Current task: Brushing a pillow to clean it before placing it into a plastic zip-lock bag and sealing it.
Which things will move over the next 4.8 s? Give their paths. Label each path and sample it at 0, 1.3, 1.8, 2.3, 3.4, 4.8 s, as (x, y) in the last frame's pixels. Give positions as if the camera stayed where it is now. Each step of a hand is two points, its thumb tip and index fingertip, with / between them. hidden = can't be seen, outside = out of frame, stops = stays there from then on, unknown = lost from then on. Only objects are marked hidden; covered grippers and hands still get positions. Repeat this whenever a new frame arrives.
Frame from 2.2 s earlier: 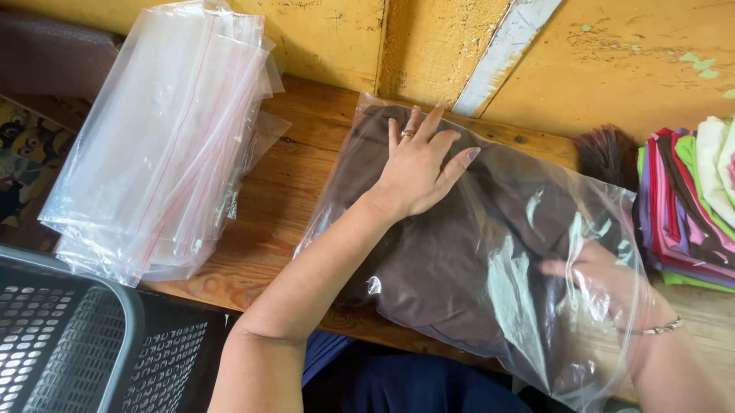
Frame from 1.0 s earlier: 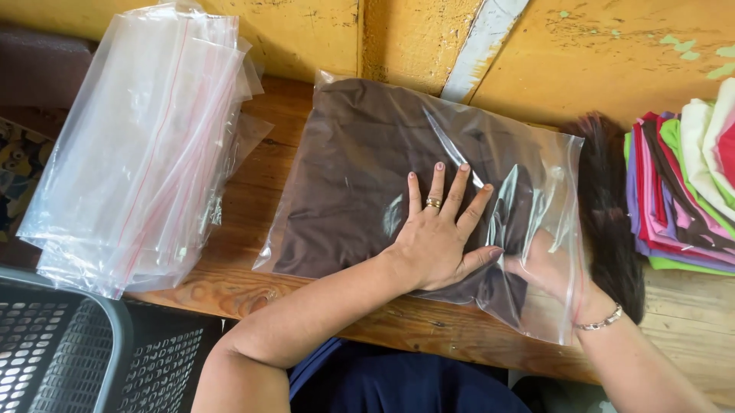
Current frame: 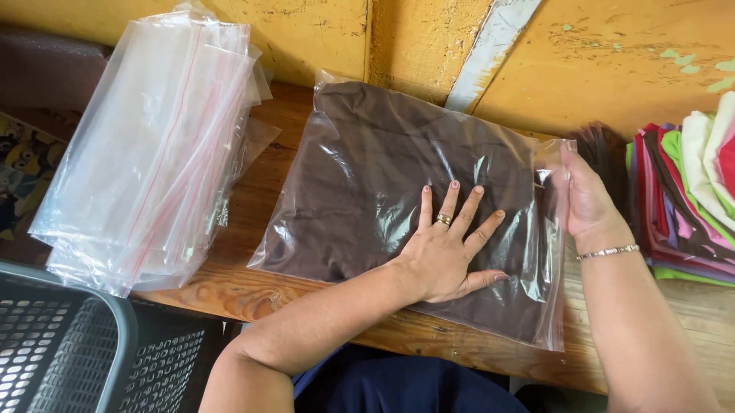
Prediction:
clear zip-lock bag: (423, 210) (423, 210) (425, 213) (433, 214) (436, 216) (436, 220)
brown pillow: (411, 211) (411, 210) (411, 214) (414, 214) (421, 216) (423, 220)
left hand: (505, 276)/(503, 212) (503, 277)/(498, 213) (507, 271)/(495, 214) (453, 169)/(452, 133) (455, 184)/(457, 144) (454, 174)/(445, 139)
right hand: (560, 143)/(532, 153) (543, 145)/(544, 146) (572, 148)/(547, 172) (538, 194)/(524, 183) (521, 171)/(540, 175) (490, 197)/(510, 153)

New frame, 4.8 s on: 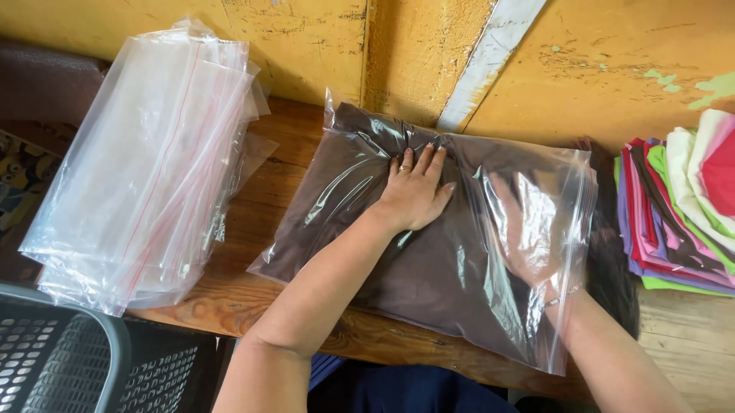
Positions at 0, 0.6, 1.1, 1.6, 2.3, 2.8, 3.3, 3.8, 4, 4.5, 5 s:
clear zip-lock bag: (434, 232) (432, 227) (427, 225) (447, 242) (465, 246) (472, 245) (469, 249) (420, 235) stops
brown pillow: (421, 232) (419, 227) (420, 225) (438, 241) (457, 246) (464, 243) (463, 250) (415, 235) stops
dark feather duster: (609, 239) (599, 227) (585, 246) (522, 227) (422, 197) (402, 238) (508, 192) (421, 201) (479, 199) (430, 234) (590, 214)
left hand: (452, 186)/(442, 151) (468, 215)/(449, 171) (467, 232)/(444, 180) (496, 259)/(477, 201) (489, 299)/(479, 253) (491, 297)/(471, 251) (476, 247)/(468, 217) (420, 236)/(388, 188) (435, 233)/(405, 187) (428, 237)/(410, 185) (439, 231)/(412, 186)
right hand: (487, 209)/(506, 166) (604, 259)/(607, 253) (578, 258)/(597, 273) unknown

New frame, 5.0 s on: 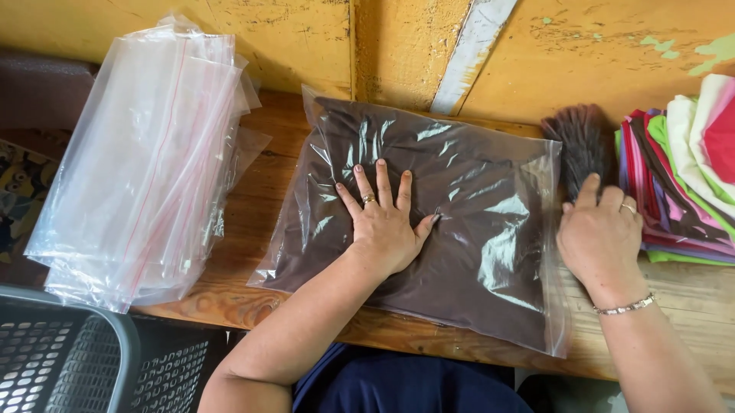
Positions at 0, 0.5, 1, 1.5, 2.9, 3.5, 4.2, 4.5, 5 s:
dark feather duster: (588, 189) (606, 202) stops
left hand: (435, 215)/(406, 171) (421, 194)/(399, 155) (404, 198)/(388, 160) (404, 201)/(387, 160) (447, 161)/(441, 137) (404, 128)/(374, 106) (406, 134)/(374, 107) (407, 134)/(375, 107) (403, 117)/(372, 101)
right hand: (566, 208)/(593, 179) (417, 234)/(439, 180) (405, 241)/(425, 186) (405, 241)/(425, 186) (424, 186)/(458, 152) (427, 184)/(459, 150) (426, 184)/(457, 151) (428, 182)/(459, 149) (523, 156)/(536, 148)

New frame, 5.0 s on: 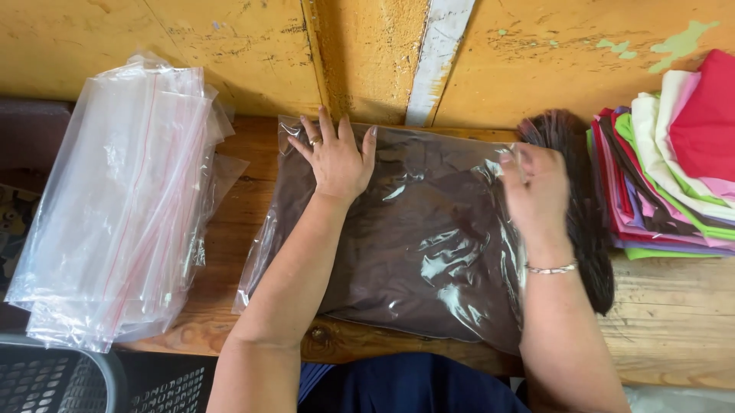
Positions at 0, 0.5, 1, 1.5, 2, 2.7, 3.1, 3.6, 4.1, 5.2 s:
left hand: (375, 133)/(344, 119) (450, 216)/(438, 166) (488, 206)/(479, 165) unknown
right hand: (494, 163)/(507, 153) (522, 196)/(532, 194) (504, 200)/(512, 198) (504, 173)/(515, 170) (510, 172)/(517, 173) (496, 211)/(507, 220) (520, 194)/(528, 200) (502, 197)/(523, 187) (470, 207)/(472, 186) (487, 160)/(499, 139)

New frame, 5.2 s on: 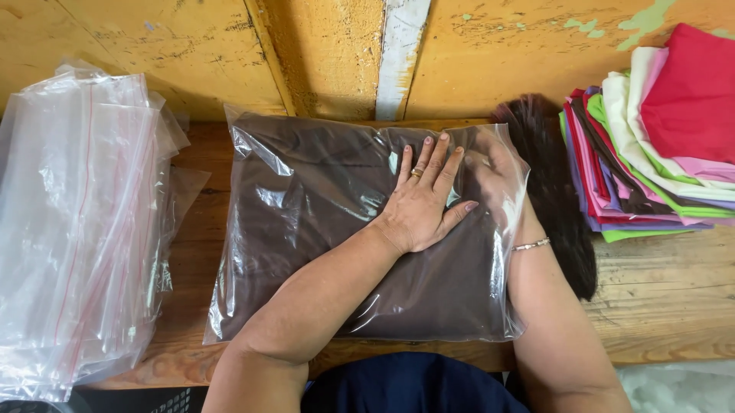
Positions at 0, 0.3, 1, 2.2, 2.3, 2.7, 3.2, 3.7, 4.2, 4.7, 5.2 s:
left hand: (474, 205)/(460, 148) (475, 205)/(462, 150) (474, 213)/(464, 155) (476, 221)/(461, 172) (476, 222)/(461, 172) (475, 224)/(460, 171) (474, 225)/(461, 170) (475, 224)/(462, 169) (474, 228)/(471, 177) (474, 228)/(465, 178) (475, 222)/(466, 172)
right hand: (463, 153)/(474, 130) (451, 143)/(457, 136) (460, 191)/(465, 189) (473, 309)/(478, 275) (474, 310)/(475, 284) (498, 311)/(497, 307) (482, 324)/(504, 329) (498, 308)/(497, 314) (505, 311)/(516, 316) (504, 164)/(520, 162) (491, 143)/(494, 139)

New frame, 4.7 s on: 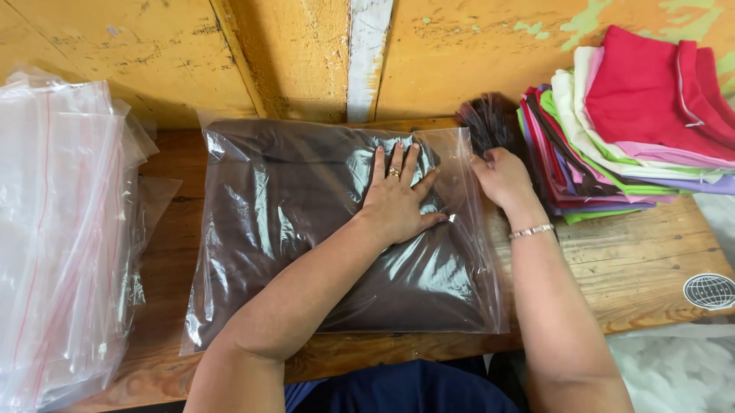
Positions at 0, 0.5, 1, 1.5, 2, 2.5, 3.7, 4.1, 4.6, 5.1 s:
left hand: (448, 218)/(437, 172) (449, 213)/(437, 167) (463, 174)/(448, 146) (459, 121)/(461, 114) (451, 129)/(455, 123) (453, 132)/(457, 126) (454, 130)/(455, 128) stops
right hand: (472, 159)/(486, 157) (458, 140)/(461, 137) (459, 135)/(461, 133) (458, 134)/(461, 129) (450, 134)/(454, 131) (455, 135)/(457, 133) (450, 137)/(453, 135) (452, 144)/(453, 150) (449, 148)/(451, 154) (455, 150)/(456, 154)

